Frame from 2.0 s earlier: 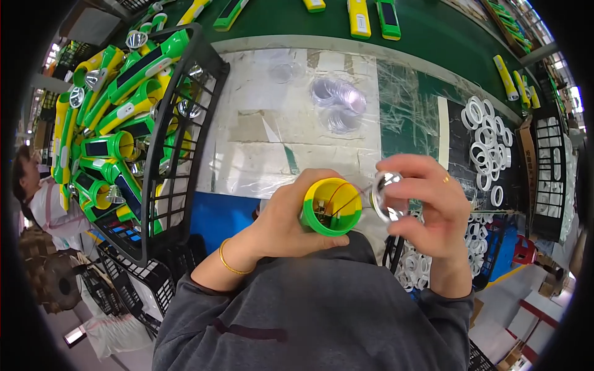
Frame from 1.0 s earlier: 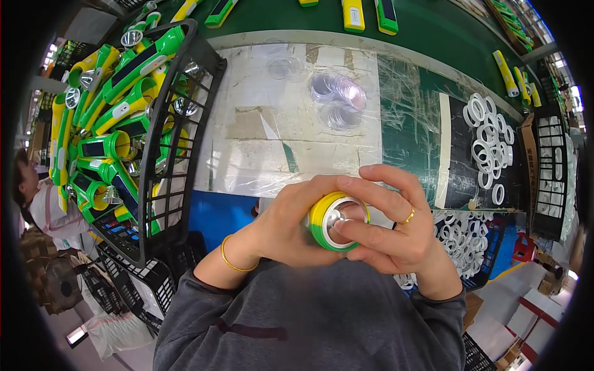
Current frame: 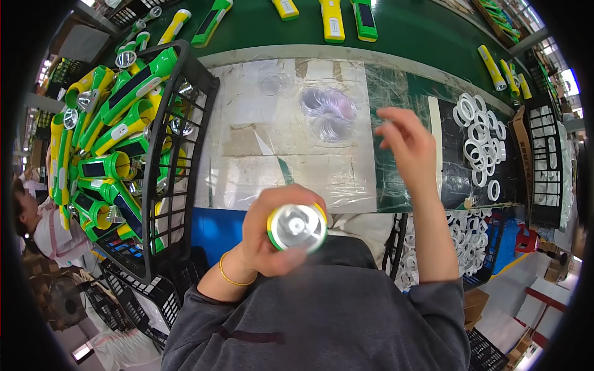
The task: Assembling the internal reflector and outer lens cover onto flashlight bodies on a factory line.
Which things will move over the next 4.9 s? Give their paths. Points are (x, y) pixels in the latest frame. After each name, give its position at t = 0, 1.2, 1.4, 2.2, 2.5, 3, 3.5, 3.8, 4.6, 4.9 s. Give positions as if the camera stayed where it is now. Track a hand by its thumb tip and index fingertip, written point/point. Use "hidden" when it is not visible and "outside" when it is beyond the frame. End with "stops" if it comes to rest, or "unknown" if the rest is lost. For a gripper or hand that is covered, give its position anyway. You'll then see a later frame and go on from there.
green and yellow flashlight body: (295, 228) (363, 228) (363, 223) (359, 232) (356, 218) (345, 215) (308, 219) (301, 190) (321, 210) (305, 170)
silver reflector cup: (299, 227) (354, 223) (352, 220) (349, 232) (326, 216) (337, 213) (345, 216) (367, 182) (380, 145) (384, 132)
clear plastic lens: hidden (359, 223) (355, 219) (351, 232) (326, 216) (337, 213) (345, 216) (369, 182) (382, 144) (386, 131)
white plastic lens ring: hidden hidden hidden hidden hidden (481, 177) (348, 220) (349, 184) (375, 190) (366, 140)
left hand: (310, 257)/(314, 198) (364, 249)/(363, 191) (362, 248)/(361, 189) (345, 261)/(357, 199) (340, 254)/(332, 182) (344, 254)/(348, 182) (341, 260)/(339, 180) (370, 200)/(346, 169) (378, 175)/(368, 149) (367, 164)/(361, 135)
right hand: (379, 139)/(376, 124) (369, 208)/(375, 196) (362, 204)/(370, 193) (352, 217)/(363, 201) (457, 178)/(461, 167) (477, 200)/(487, 156) (347, 262)/(312, 220) (318, 223)/(353, 170) (356, 182)/(369, 115) (353, 143)/(364, 112)

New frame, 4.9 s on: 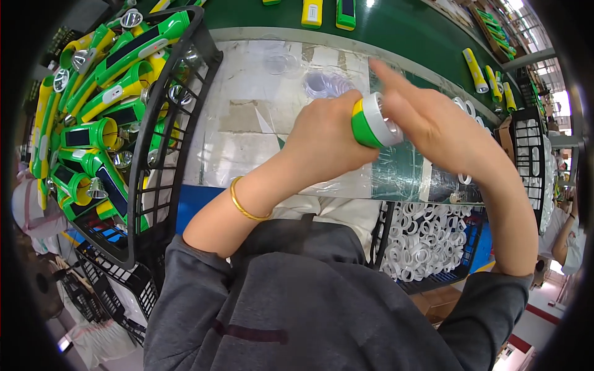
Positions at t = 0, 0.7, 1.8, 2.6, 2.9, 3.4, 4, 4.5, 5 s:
green and yellow flashlight body: (362, 123) (332, 110) (403, 70) (462, 31) stops
white plastic lens ring: (382, 119) hidden (392, 19) (449, 17) stops
green and yellow flashlight body: (142, 45) (142, 45) (142, 45) (145, 45) outside (348, 182) (339, 189) (343, 198) (344, 197)
silver reflector cup: hidden hidden hidden hidden hidden (399, 154) (348, 194) (349, 202) (343, 199)
left hand: (370, 147)/(366, 119) (380, 131)/(366, 114) (400, 49)/(393, 49) (165, 56)/(157, 27) (237, 51)/outside (349, 208)/(351, 150) (354, 234)/(354, 155) (349, 238)/(361, 167) (349, 235)/(359, 171)
right hand: (367, 122)/(372, 97) (355, 85)/(382, 85) (430, 114)/(405, 112) (395, 147)/(384, 150) (414, 167)/(412, 145) (386, 170)/(389, 125) (346, 228)/(342, 186) (350, 239)/(347, 205) (349, 241)/(341, 196)

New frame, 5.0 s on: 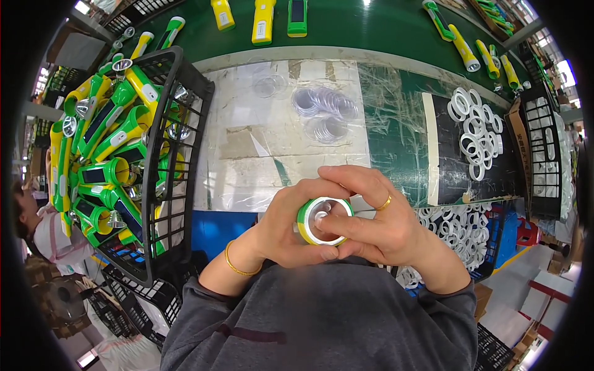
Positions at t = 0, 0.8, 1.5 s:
green and yellow flashlight body: (323, 221) (293, 207) (344, 213)
silver reflector cup: (327, 221) (299, 208) (347, 213)
clear plastic lens: hidden (355, 107) (350, 211)
left hand: (337, 254)/(341, 192) (312, 239)/(309, 178) (357, 238)/(354, 181)
right hand: (334, 262)/(325, 218) (357, 110)/(363, 101) (355, 201)/(364, 189)

